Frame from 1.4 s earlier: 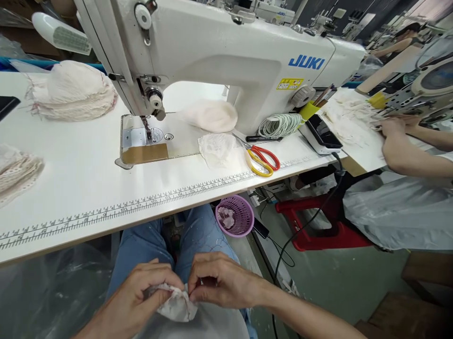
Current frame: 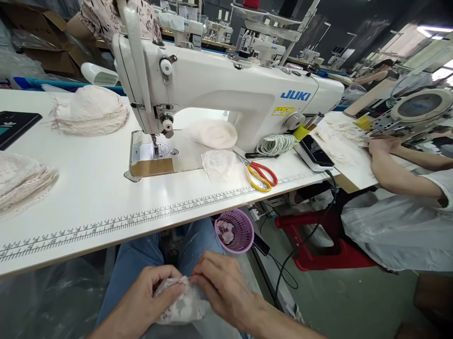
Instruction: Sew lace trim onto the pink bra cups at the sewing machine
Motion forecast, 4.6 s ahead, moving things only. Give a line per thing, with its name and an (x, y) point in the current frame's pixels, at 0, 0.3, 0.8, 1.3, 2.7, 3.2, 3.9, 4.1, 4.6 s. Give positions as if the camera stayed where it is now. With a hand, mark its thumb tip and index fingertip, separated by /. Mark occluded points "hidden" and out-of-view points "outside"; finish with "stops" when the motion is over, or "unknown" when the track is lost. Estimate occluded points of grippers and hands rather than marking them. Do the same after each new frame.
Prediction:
pale pink lace cup piece: (181, 301) (177, 309) (176, 317) (179, 311) (175, 284) (180, 286) (173, 287) stops
left hand: (190, 281)/(183, 299) (185, 286)/(180, 303) (193, 293)/(176, 313) (189, 288)/(181, 307) (180, 266)/(175, 284) (181, 275)/(180, 289) (176, 268)/(177, 284) (179, 269)/(179, 285) (180, 278)/(179, 284)
right hand: (195, 274)/(195, 279) (221, 245)/(223, 256) (198, 277)/(194, 286) (229, 248)/(227, 251) (179, 292)/(191, 283) (186, 278)/(193, 278) (184, 290)/(192, 287) (183, 295)/(190, 283) (179, 281)/(180, 270)

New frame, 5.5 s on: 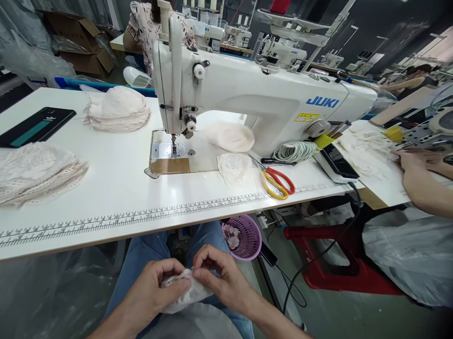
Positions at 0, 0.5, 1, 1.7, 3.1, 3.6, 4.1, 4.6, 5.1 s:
pale pink lace cup piece: (185, 291) (186, 292) (181, 288) (152, 181) (164, 153) (165, 148) (164, 146) stops
left hand: (196, 278)/(187, 287) (195, 280)/(187, 289) (185, 273)/(184, 291) (166, 160)/(163, 166) unknown
right hand: (192, 271)/(196, 274) (192, 271)/(198, 271) (182, 292)/(189, 276) (186, 170)/(183, 177) (173, 172)/(175, 158) (174, 165)/(174, 158) (175, 160)/(180, 164) (175, 159)/(182, 163) (172, 159)/(180, 158)

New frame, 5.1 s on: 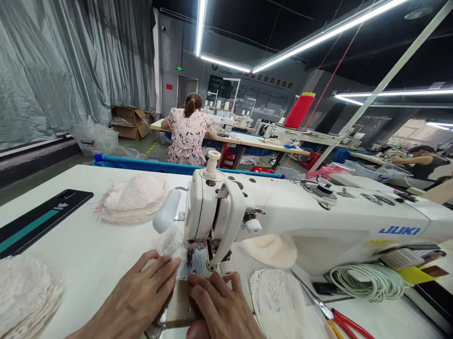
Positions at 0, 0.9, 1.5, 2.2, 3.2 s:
pale pink lace cup piece: (172, 252) (147, 302) outside outside hidden
left hand: (173, 276)/(180, 272) (148, 279)/(153, 268) (143, 315)/(151, 306) outside unknown
right hand: (185, 332)/(194, 297) (196, 338)/outside unknown

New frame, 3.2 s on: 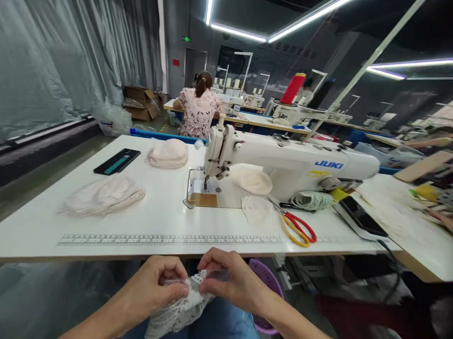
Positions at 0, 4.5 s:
pale pink lace cup piece: (178, 306) (180, 195)
left hand: (193, 290)/(185, 289) (199, 206)/(204, 203)
right hand: (200, 289)/(200, 274) (213, 196)/(204, 183)

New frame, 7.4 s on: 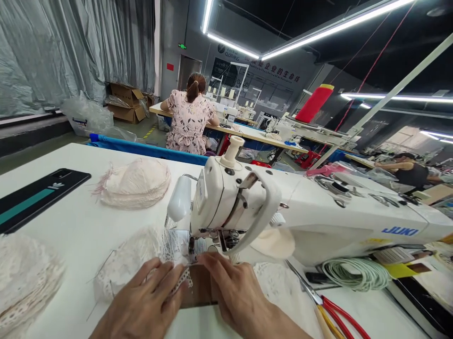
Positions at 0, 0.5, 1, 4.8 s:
pale pink lace cup piece: (142, 259) (146, 256) (149, 253) outside
red and yellow scissors: (322, 304) (322, 304) (322, 304) (346, 306)
left hand: (173, 288)/(186, 285) (173, 280)/(187, 272) (175, 273)/(188, 268) outside/(164, 314)
right hand: (213, 278)/(196, 258) (207, 286)/(194, 286) (204, 292)/(193, 286) outside/(332, 313)

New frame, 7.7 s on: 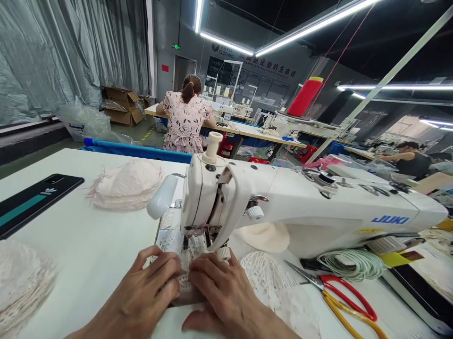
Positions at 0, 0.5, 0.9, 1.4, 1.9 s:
left hand: (174, 281)/(180, 297) (174, 267)/(184, 275) (179, 268)/(187, 277) (175, 281)/(185, 282) (178, 287)/(190, 280)
right hand: (177, 332)/(190, 280) (188, 292)/(194, 277) (200, 275)/(193, 280) (202, 279)/(193, 287) (193, 291)/(195, 292)

